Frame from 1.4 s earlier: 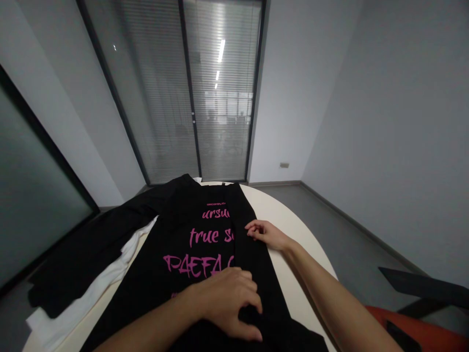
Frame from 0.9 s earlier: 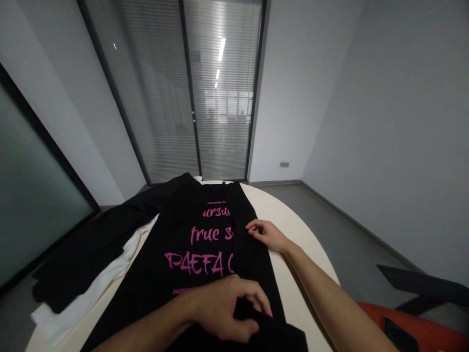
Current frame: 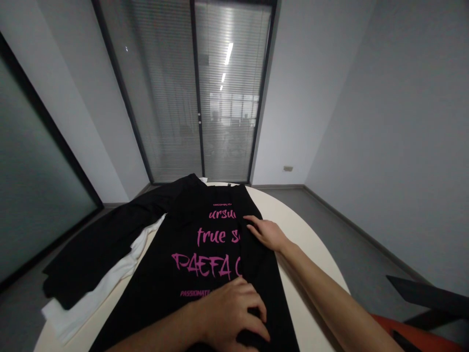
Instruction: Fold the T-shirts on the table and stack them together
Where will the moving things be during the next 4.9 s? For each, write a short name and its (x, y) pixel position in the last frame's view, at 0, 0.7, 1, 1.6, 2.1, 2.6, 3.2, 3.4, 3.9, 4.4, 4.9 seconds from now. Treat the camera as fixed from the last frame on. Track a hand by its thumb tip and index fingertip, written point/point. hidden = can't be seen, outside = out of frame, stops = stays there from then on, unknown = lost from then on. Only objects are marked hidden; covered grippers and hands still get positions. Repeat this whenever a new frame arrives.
left hand: outside/(267, 341) (249, 322)/(252, 304) (250, 331)/(254, 318) outside outside outside (252, 339)/(255, 331) (248, 313)/(258, 296) (244, 297)/(253, 284) (238, 277)/(243, 253) (236, 277)/(242, 249)
right hand: (248, 226)/(244, 219) (238, 216)/(240, 216) (237, 204)/(239, 209) (245, 220)/(239, 217) (247, 239)/(242, 226) (245, 242)/(240, 228) (244, 230)/(235, 220) (246, 230)/(236, 219) (234, 202)/(235, 202) (230, 196)/(236, 196) (235, 191)/(233, 191)

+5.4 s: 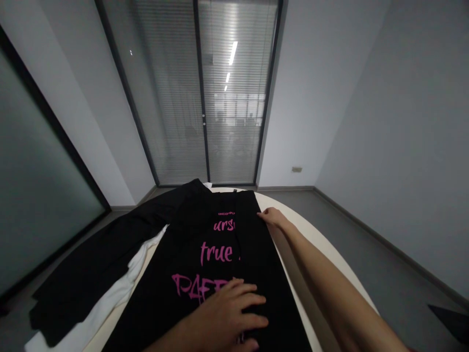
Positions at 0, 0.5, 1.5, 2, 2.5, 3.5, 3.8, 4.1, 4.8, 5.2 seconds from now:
black T-shirt with pink lettering: (217, 281) (219, 285) (220, 284) (233, 291) (245, 294) (237, 290) stops
left hand: (254, 346)/(269, 325) outside outside outside (303, 317)/(300, 304) (200, 245)/(212, 243) (202, 245)/(212, 245) (200, 245)/(212, 244) (190, 234)/(193, 228) (188, 229)/(187, 227)
right hand: (258, 214)/(263, 220) (260, 223)/(265, 223) (264, 222)/(264, 225) (276, 225)/(277, 229) (288, 227)/(287, 223) (219, 204)/(219, 197) (205, 204)/(210, 195) (214, 205)/(221, 202) (211, 207)/(211, 198) (215, 216)/(217, 206)

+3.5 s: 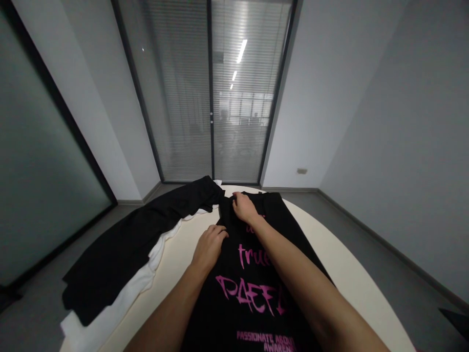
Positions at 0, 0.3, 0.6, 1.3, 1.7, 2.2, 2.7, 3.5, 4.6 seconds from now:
black T-shirt with pink lettering: (255, 284) (253, 284) (252, 283) (252, 282) (253, 284) (254, 283) (256, 285) (264, 284) (271, 286)
left hand: (218, 240)/(229, 238) (219, 239)/(229, 240) (218, 239)/(229, 239) (207, 228)/(210, 223) (205, 223)/(203, 221) (207, 223)/(200, 221) (225, 227)/(224, 219) (248, 256)/(259, 258) (262, 265)/(267, 268)
right hand: (235, 201)/(234, 194) (220, 200)/(224, 192) (228, 202)/(234, 199) (225, 204)/(224, 195) (229, 212)/(231, 203) (227, 232)/(225, 220) (233, 221)/(231, 213) (247, 215)/(250, 203) (256, 219)/(260, 226)

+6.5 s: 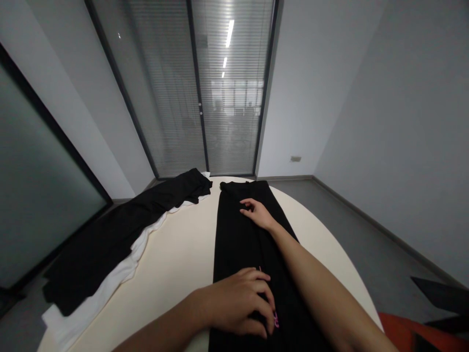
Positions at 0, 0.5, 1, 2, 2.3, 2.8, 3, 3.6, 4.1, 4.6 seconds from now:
black T-shirt with pink lettering: (257, 268) (259, 269) (261, 275) (264, 285) (263, 284) (262, 278) (262, 275) (256, 259) (254, 248) (255, 251)
left hand: (268, 343)/(272, 335) outside outside outside outside (246, 266)/(249, 250) (233, 240)/(237, 230) (228, 230)/(233, 219) (227, 230)/(233, 217) (228, 231)/(233, 215)
right hand: (241, 211)/(241, 203) (249, 203)/(247, 202) (250, 208)/(246, 207) (249, 215)/(246, 214) (248, 219)/(245, 212) (248, 220)/(244, 216) (246, 219)/(243, 213) (229, 188)/(230, 184) (226, 177)/(227, 178) (234, 182)/(236, 185)

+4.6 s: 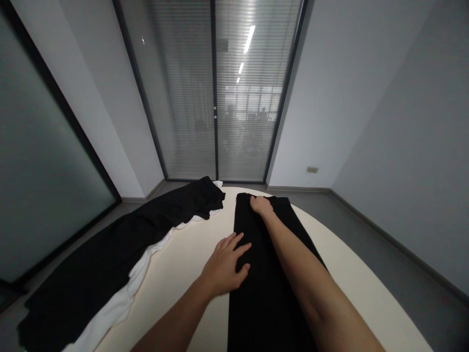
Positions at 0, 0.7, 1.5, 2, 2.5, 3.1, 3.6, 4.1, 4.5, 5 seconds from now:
black T-shirt with pink lettering: (278, 296) (280, 300) (280, 298) (280, 301) (286, 315) (294, 337) (293, 333) (291, 327) (287, 317) (283, 306)
left hand: (246, 267)/(252, 244) (246, 267)/(252, 246) (242, 257)/(248, 251) (252, 273)/(256, 249) (250, 271)/(255, 249) (272, 309)/(279, 276) (283, 332)/(291, 291) (280, 318)/(288, 284) (270, 301)/(276, 273) (264, 286)/(269, 271)
right hand: (250, 198)/(253, 201) (256, 199)/(255, 194) (252, 198)/(251, 197) (253, 199)/(252, 194) (267, 213)/(261, 213) (286, 241)/(278, 242) (279, 243)/(271, 232) (274, 233)/(269, 224) (251, 213)/(248, 203) (240, 211)/(245, 203)

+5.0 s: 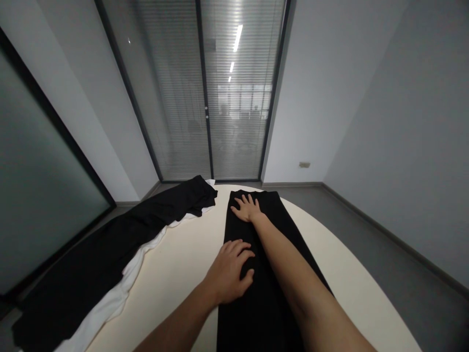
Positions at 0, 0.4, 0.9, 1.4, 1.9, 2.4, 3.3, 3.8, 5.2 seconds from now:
black T-shirt with pink lettering: (270, 290) (276, 305) (278, 312) (266, 295) (255, 279) (256, 298) (257, 295) (256, 297) (261, 301)
left hand: (251, 272)/(256, 259) (250, 270)/(256, 260) (225, 250)/(229, 240) (219, 236)/(224, 230) (234, 250)/(234, 233) outside/(263, 333) outside outside (246, 334)/(251, 302)
right hand: (231, 207)/(236, 199) (265, 210)/(262, 207) (297, 241)/(292, 234) (285, 234)/(283, 225) (279, 227)/(277, 218) (263, 292)/(251, 270) (264, 305)/(257, 301) (264, 307)/(256, 299) (266, 328)/(262, 316)

